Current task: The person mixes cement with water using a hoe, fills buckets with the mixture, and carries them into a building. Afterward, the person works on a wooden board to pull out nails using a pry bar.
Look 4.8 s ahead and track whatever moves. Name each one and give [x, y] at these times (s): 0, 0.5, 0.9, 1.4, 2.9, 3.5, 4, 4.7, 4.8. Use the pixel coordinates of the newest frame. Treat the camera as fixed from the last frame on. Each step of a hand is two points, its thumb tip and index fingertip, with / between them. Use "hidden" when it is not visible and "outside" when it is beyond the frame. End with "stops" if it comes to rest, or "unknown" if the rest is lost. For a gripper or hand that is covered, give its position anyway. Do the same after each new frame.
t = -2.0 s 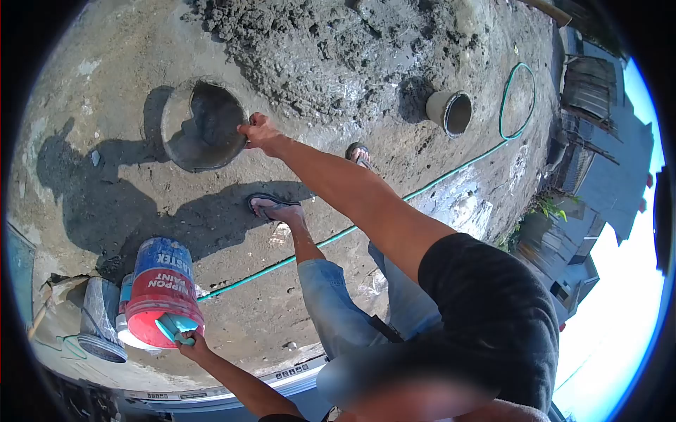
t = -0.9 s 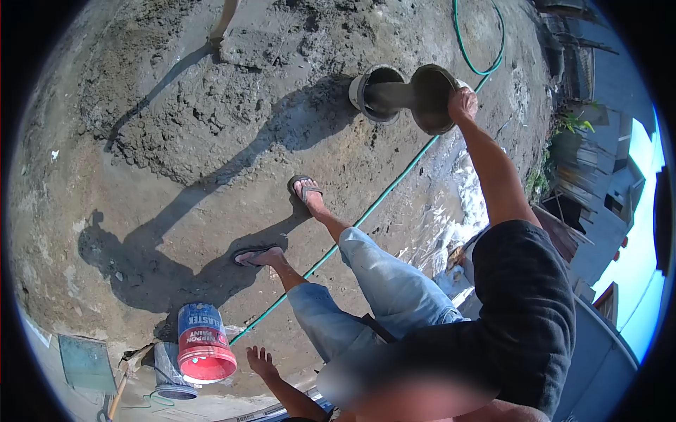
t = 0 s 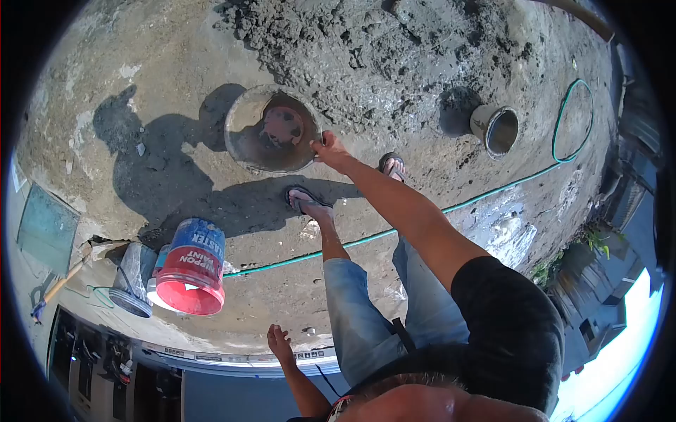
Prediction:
small cement-stained bucket: [495, 129] [495, 129] [495, 129] [496, 114] [489, 69] [527, 63] stops
hoe with wooden handle: outside outside outside outside outside [481, 19] [435, 64] [476, 18] [464, 30]
left hand: [277, 324]/[276, 321] [291, 298]/[288, 296] [310, 275]/[299, 275] [328, 287]/[314, 287] [405, 135]/[366, 117] [616, 73]/[595, 55] [575, 156]/[551, 143] [486, 49]/[483, 28] [475, 60]/[472, 39]
right hand: [310, 140]/[316, 139] [436, 138]/[429, 147] [489, 148]/[477, 152] [506, 129]/[503, 134] [520, 80]/[521, 87] [522, 91]/[519, 97] [480, 28]/[464, 44] outside outside/[475, 2]

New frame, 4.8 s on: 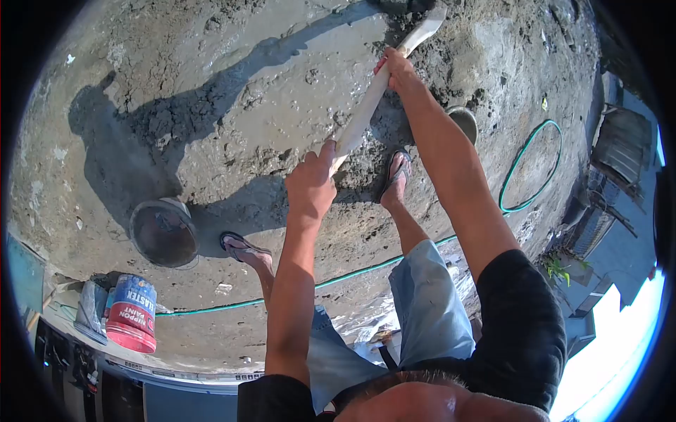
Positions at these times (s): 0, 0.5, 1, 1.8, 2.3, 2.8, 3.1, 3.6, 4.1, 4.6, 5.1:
hoe with wooden handle: [378, 87] [320, 168] [303, 73] [291, 120] [329, 192] [382, 119] [305, 163] [322, 126] [281, 194] [305, 212] [422, 98]
left hand: [329, 176]/[329, 143] [274, 311]/[263, 294] [285, 215]/[267, 201] [320, 273]/[302, 266] [346, 353]/[331, 342] [306, 202]/[303, 182] [202, 308]/[197, 293] [294, 296]/[278, 284] [307, 364]/[294, 356] [347, 387]/[335, 382] [389, 167]/[387, 151]
right hand: [383, 48]/[383, 54] [298, 163]/[299, 168] [251, 56]/[257, 60] [228, 134]/[242, 130] [311, 217]/[320, 213] [388, 90]/[390, 93] [286, 154]/[286, 160] [278, 122]/[286, 125] [243, 237]/[258, 221] [306, 256]/[316, 243] [436, 64]/[438, 69]

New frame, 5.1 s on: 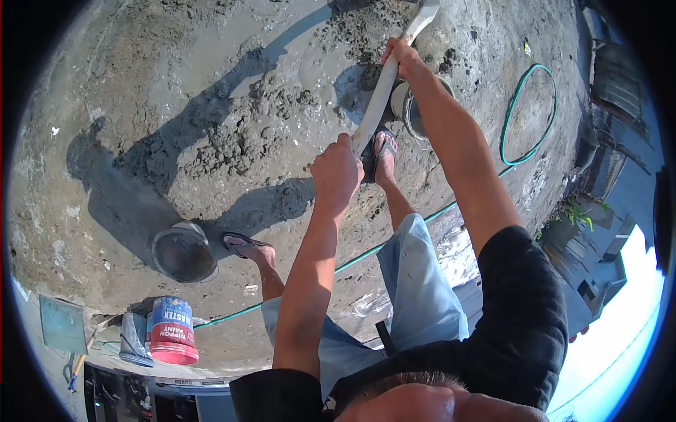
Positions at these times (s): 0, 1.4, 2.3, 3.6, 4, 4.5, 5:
hoe with wooden handle: [389, 74] [188, 189] [253, 248] [224, 204] [248, 258] [165, 200] [185, 235]
left hand: [350, 159]/[344, 145] [281, 301]/[277, 295] [285, 381]/[274, 370] [279, 352]/[265, 338] [330, 382]/[320, 372] [253, 291]/[248, 285] [344, 313]/[335, 309]
right hand: [383, 43]/[386, 47] [194, 176]/[200, 151] [251, 248]/[263, 236] [223, 200]/[240, 184] [254, 264]/[264, 244] [165, 183]/[168, 157] [190, 257]/[188, 234]

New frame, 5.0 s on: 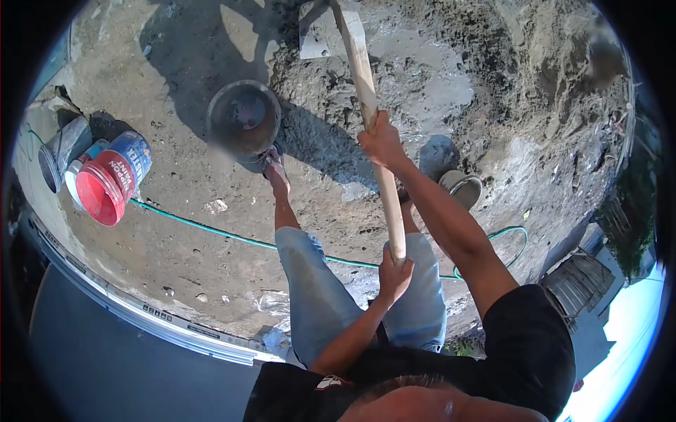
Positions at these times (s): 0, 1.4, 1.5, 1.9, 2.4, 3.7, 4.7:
hoe with wooden handle: [371, 116] [440, 172] [459, 142] [425, 136] [473, 171] [461, 129] [413, 174]
left hand: [408, 255]/[398, 251] [415, 298]/[408, 287] [425, 251]/[418, 240] [408, 249]/[399, 243] [410, 242]/[406, 228] [422, 182]/[424, 166] [352, 235]/[348, 217]
right hand: [363, 129]/[378, 118] [429, 177]/[435, 175] [449, 138]/[456, 139] [410, 136]/[423, 132] [462, 161]/[459, 164] [457, 111]/[456, 114] [398, 159]/[401, 162]

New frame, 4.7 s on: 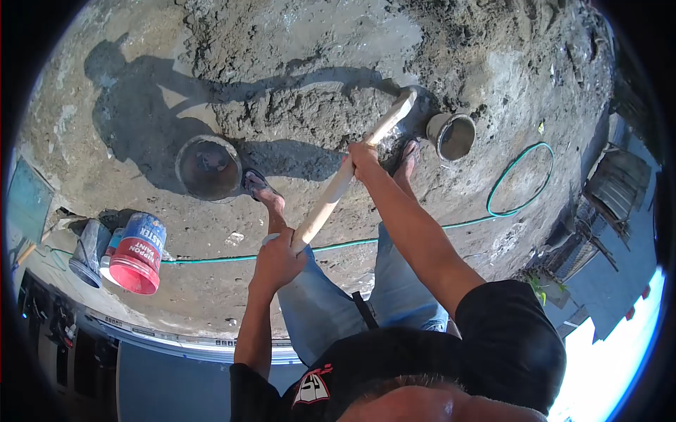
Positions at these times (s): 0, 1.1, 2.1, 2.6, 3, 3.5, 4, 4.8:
hoe with wooden handle: [359, 156] [332, 130] [402, 175] [523, 219] [499, 194] [465, 188] [438, 109] [408, 134]
left hand: [303, 251]/[294, 235] [351, 258]/[340, 250] [445, 290]/[411, 250] [549, 333]/[547, 287] [471, 257]/[468, 229] [384, 236]/[384, 223] [403, 200]/[395, 187] [360, 229]/[349, 215]
right hand: [349, 142]/[357, 141] [324, 135]/[338, 127] [370, 145]/[371, 146] [488, 190]/[490, 195] [482, 176]/[480, 177] [457, 178]/[462, 180] [425, 88]/[424, 91] [399, 121]/[402, 124]

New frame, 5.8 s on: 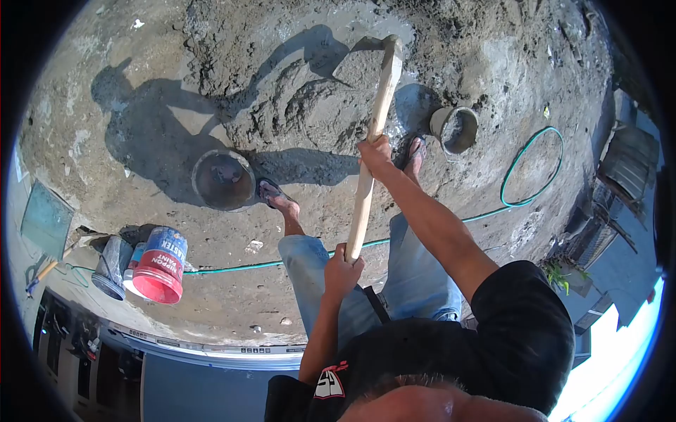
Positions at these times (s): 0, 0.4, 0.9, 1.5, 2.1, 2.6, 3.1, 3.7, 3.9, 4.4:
hoe with wooden handle: [375, 135] [336, 144] [379, 169] [530, 205] [468, 181] [476, 184] [379, 164] [511, 199] [508, 195] [467, 183]
left hand: [361, 255]/[349, 246] [336, 251]/[321, 241] [417, 266]/[385, 235] [551, 321]/[543, 274] [386, 226]/[381, 214] [412, 252]/[404, 245] [378, 248]/[359, 243] [515, 311]/[512, 269] [463, 303]/[462, 267] [393, 240]/[389, 230]
right hand: [360, 141]/[371, 139] [327, 138]/[341, 135] [354, 149]/[356, 149] [502, 181]/[503, 186] [458, 171]/[464, 178] [469, 174]/[475, 176] [367, 149]/[368, 150] [487, 171]/[487, 175] [491, 182]/[490, 185] [451, 177]/[455, 177]

